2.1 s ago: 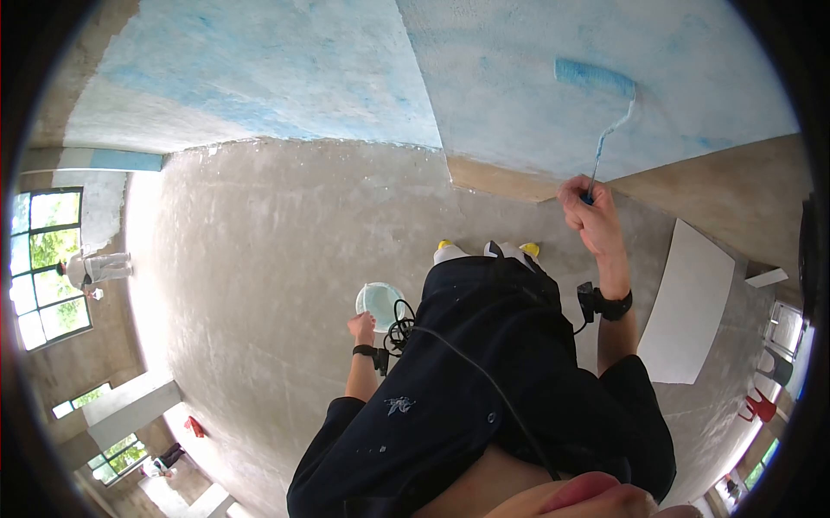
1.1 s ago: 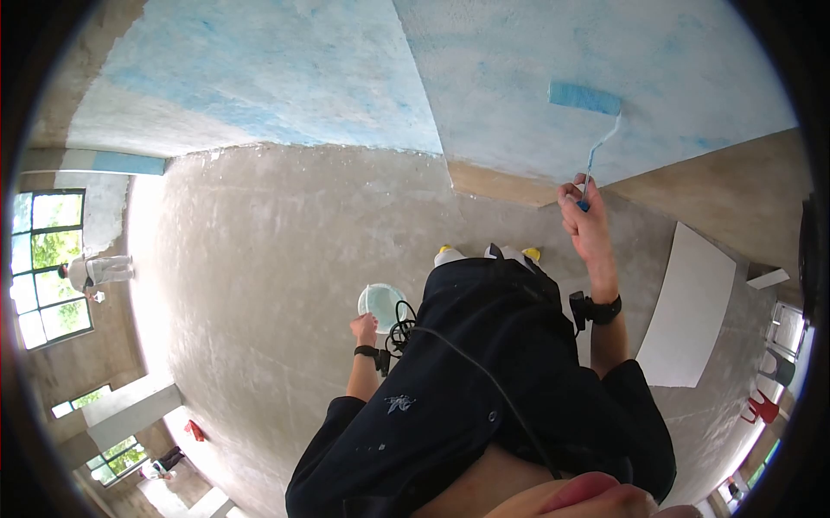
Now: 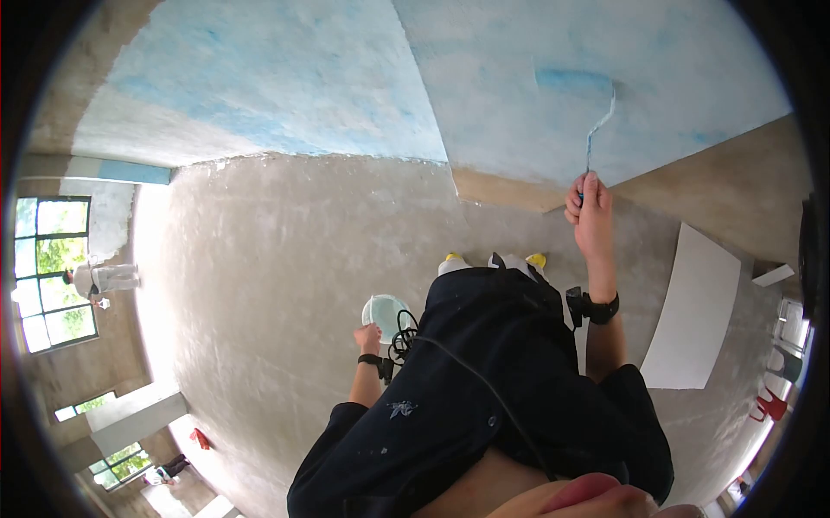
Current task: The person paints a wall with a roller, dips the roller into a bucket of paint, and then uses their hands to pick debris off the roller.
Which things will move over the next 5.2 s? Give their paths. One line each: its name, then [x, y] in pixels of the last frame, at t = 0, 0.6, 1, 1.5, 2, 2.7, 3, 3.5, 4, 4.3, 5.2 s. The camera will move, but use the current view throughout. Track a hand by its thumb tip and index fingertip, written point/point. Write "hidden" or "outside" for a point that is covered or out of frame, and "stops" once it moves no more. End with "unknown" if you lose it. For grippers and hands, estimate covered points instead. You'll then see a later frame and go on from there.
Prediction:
blue paint roller: [602, 122] [601, 132] [590, 122] [587, 124] [569, 150] [571, 149] [571, 166] [575, 180] [570, 171] [591, 136] [637, 119]
small white paint bucket: [385, 319] [382, 322] [386, 326] [379, 327] [382, 321] [384, 314] [369, 285] [358, 261] [345, 213] [350, 220] [465, 317]
left hand: [375, 323]/[375, 324] [372, 329]/[374, 329] [376, 334]/[376, 335] [369, 329]/[369, 331] [374, 326]/[370, 328] [369, 315]/[373, 318] [354, 289]/[357, 294] [341, 258]/[345, 263] [316, 204]/[298, 193] [392, 282]/[320, 167] outside/[627, 338]
right hand: [591, 173]/[583, 193] [575, 179]/[563, 195] [564, 158]/[553, 177] [559, 160]/[548, 182] [556, 193]/[549, 212] [567, 185]/[562, 203] [566, 200]/[563, 210] [567, 215]/[559, 232] [569, 209]/[564, 226] [581, 190]/[572, 207] [607, 208]/[596, 224]

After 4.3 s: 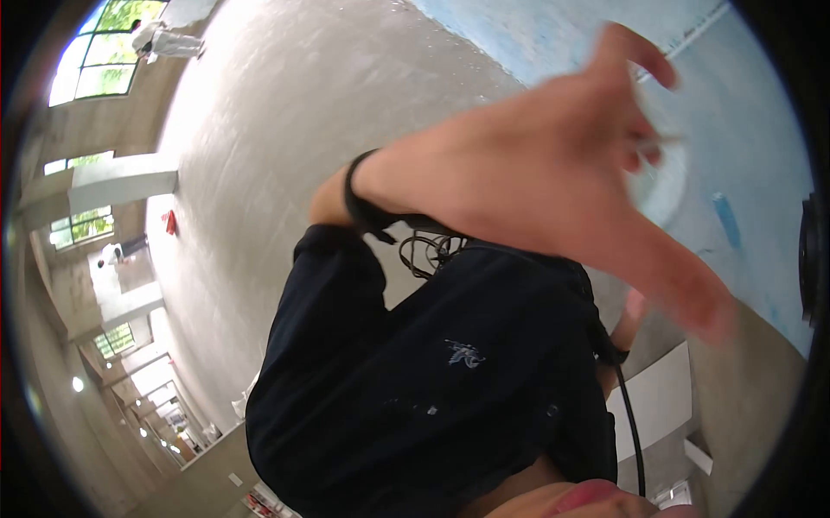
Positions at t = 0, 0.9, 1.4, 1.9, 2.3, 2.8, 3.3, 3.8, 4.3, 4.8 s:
blue paint roller: [720, 240] [759, 273] [689, 288] [734, 331] [698, 307] [701, 300] [732, 340] [693, 304] [742, 347] [690, 288]
small white paint bucket: [656, 175] [663, 368] [549, 440] [622, 451] [671, 417] [656, 401] [598, 379] [638, 401] [547, 400] [500, 236]
left hand: [679, 304]/[623, 71] outside/[706, 458] outside/[624, 470] [615, 482]/[661, 412] [635, 472]/[692, 333] [655, 397]/[656, 351] [557, 376]/[567, 354] [625, 412]/[628, 361] [496, 449]/[565, 341] [491, 222]/[474, 188]
right hand: [679, 266]/[662, 270] [687, 301]/[670, 303] [680, 306]/[662, 306] [691, 333]/[678, 328] [665, 322]/[646, 326] [667, 310]/[648, 312] [699, 347]/[676, 346] [663, 320]/[645, 322] [706, 348]/[685, 345] [659, 300]/[643, 303]

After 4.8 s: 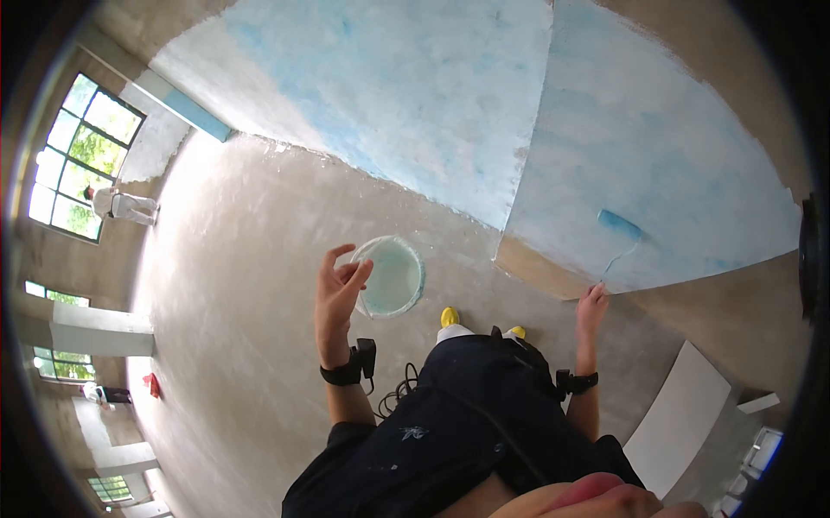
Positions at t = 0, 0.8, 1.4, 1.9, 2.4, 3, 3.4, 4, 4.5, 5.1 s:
blue paint roller: [621, 251] [618, 213] [625, 271] [624, 276] [579, 282] [562, 264] [535, 251] [567, 269] [501, 295] [481, 298]
small white paint bucket: [386, 276] [380, 303] [381, 290] [398, 298] [394, 297] [389, 297] [385, 290] [405, 282] [451, 293] [447, 295]
left hand: [370, 263]/[356, 248] [352, 285]/[351, 285] [352, 277]/[361, 282] [367, 287]/[378, 283] [372, 289]/[380, 286] [361, 295]/[368, 291] [358, 290]/[365, 285] [383, 273]/[385, 263] [437, 267]/[445, 258] [440, 259]/[448, 247]
right hand: [600, 282]/[588, 296] [593, 245]/[577, 263] [614, 315]/[598, 333] [606, 313]/[592, 329] [583, 297]/[580, 309] [566, 286]/[570, 293] [542, 260]/[547, 263] [577, 298]/[578, 316] [542, 345]/[551, 372] [511, 334]/[513, 355]

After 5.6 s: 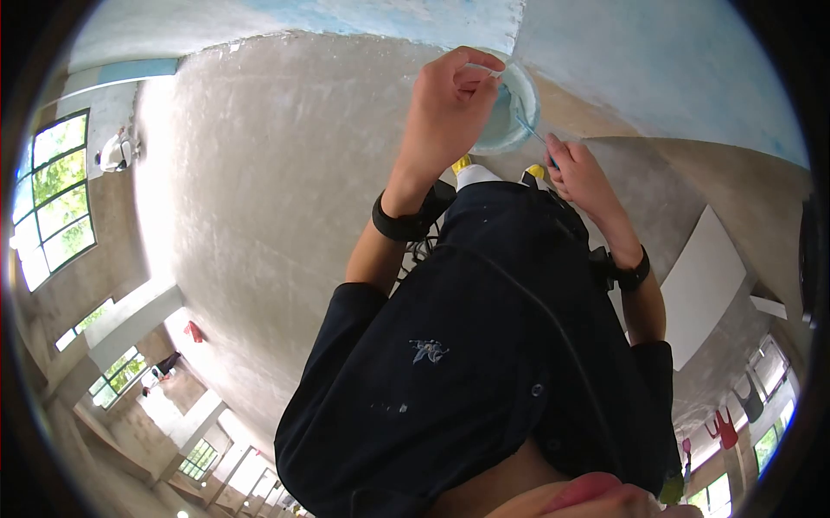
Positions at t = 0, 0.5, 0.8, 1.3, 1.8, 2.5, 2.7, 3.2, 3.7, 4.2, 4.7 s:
blue paint roller: [517, 113] [515, 113] [515, 114] [520, 110] [522, 99] [538, 139] [534, 142] [519, 146] [516, 146] stops
small white paint bucket: [495, 109] [504, 111] [503, 111] [488, 111] [491, 89] [523, 121] [518, 128] [510, 134] [509, 142] [503, 143] [501, 145]
left hand: [496, 83]/[500, 70] [498, 86]/[504, 71] [504, 86]/[508, 71] [485, 86]/[484, 74] [501, 76]/[497, 63] [525, 118]/[524, 113] [519, 129]/[522, 124] [510, 135]/[511, 132] [506, 142]/[510, 141] [493, 136]/[494, 137] [465, 135]/[467, 135]
right hand: [549, 137]/[552, 166] [538, 127]/[547, 166] [536, 130]/[548, 165] [561, 163]/[566, 188] [551, 157]/[559, 165] [541, 170]/[542, 174] [535, 168]/[536, 172] [518, 165]/[520, 169] [515, 161]/[516, 167] stops

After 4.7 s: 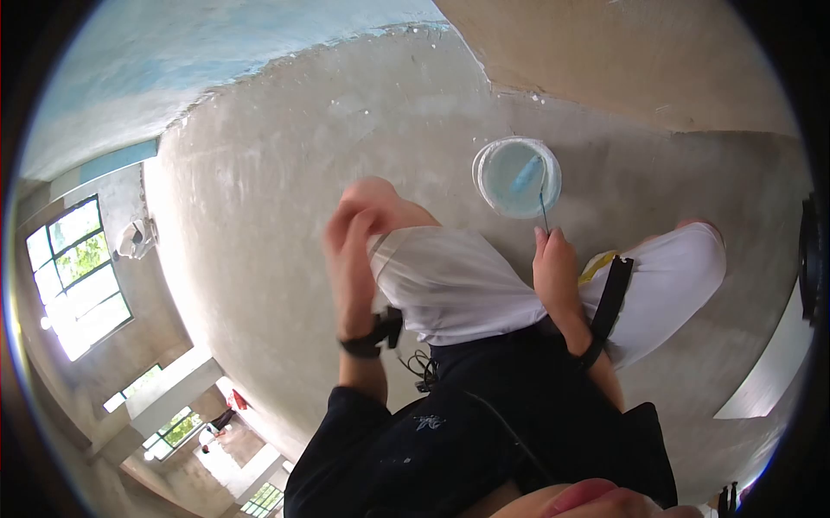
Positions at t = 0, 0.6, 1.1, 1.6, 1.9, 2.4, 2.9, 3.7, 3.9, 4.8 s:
blue paint roller: [539, 192] [536, 194] [526, 195] [515, 204] [510, 206] [509, 204] [512, 202] [638, 53] [643, 14] hidden
left hand: [366, 212]/[377, 208] [432, 355]/[436, 354] [416, 357]/[432, 362] [444, 392]/[452, 390] [443, 397]/[447, 388] [460, 400]/[464, 394] [464, 416]/[470, 411] [448, 422]/[450, 418] [383, 357]/[386, 353] [589, 247]/[595, 247]
right hand: [538, 230]/[546, 243] [535, 237]/[542, 251] [530, 238]/[539, 253] [530, 238]/[542, 248] [528, 239]/[541, 251] [526, 239]/[538, 252] [529, 240]/[540, 258] [702, 202]/[677, 224] [720, 227]/[669, 251] [689, 234]/[623, 198]

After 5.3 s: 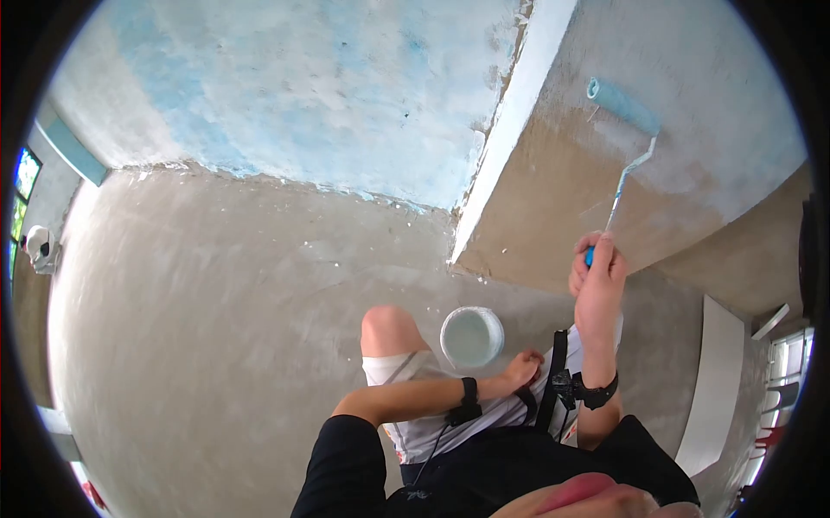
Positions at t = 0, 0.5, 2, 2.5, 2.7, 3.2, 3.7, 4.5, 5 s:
blue paint roller: [635, 158] [613, 173] [637, 156] [641, 174] [645, 175] [648, 184] [650, 192] [663, 200] [650, 166]
left hand: [536, 364]/[543, 360] [539, 359]/[544, 360] [469, 292]/[497, 297] [463, 278]/[501, 275] [470, 278]/[505, 274] [356, 343]/[365, 363] [406, 465]/[413, 471] [419, 495]/[424, 498] [424, 512]/[430, 514]
right hand: [608, 234]/[586, 256] [583, 245]/[565, 269] [657, 232]/[653, 226] [655, 239]/[654, 234] [656, 241]/[655, 235] [658, 250]/[650, 254] [662, 255]/[658, 262] [684, 272]/[678, 267] [685, 215]/[677, 229]

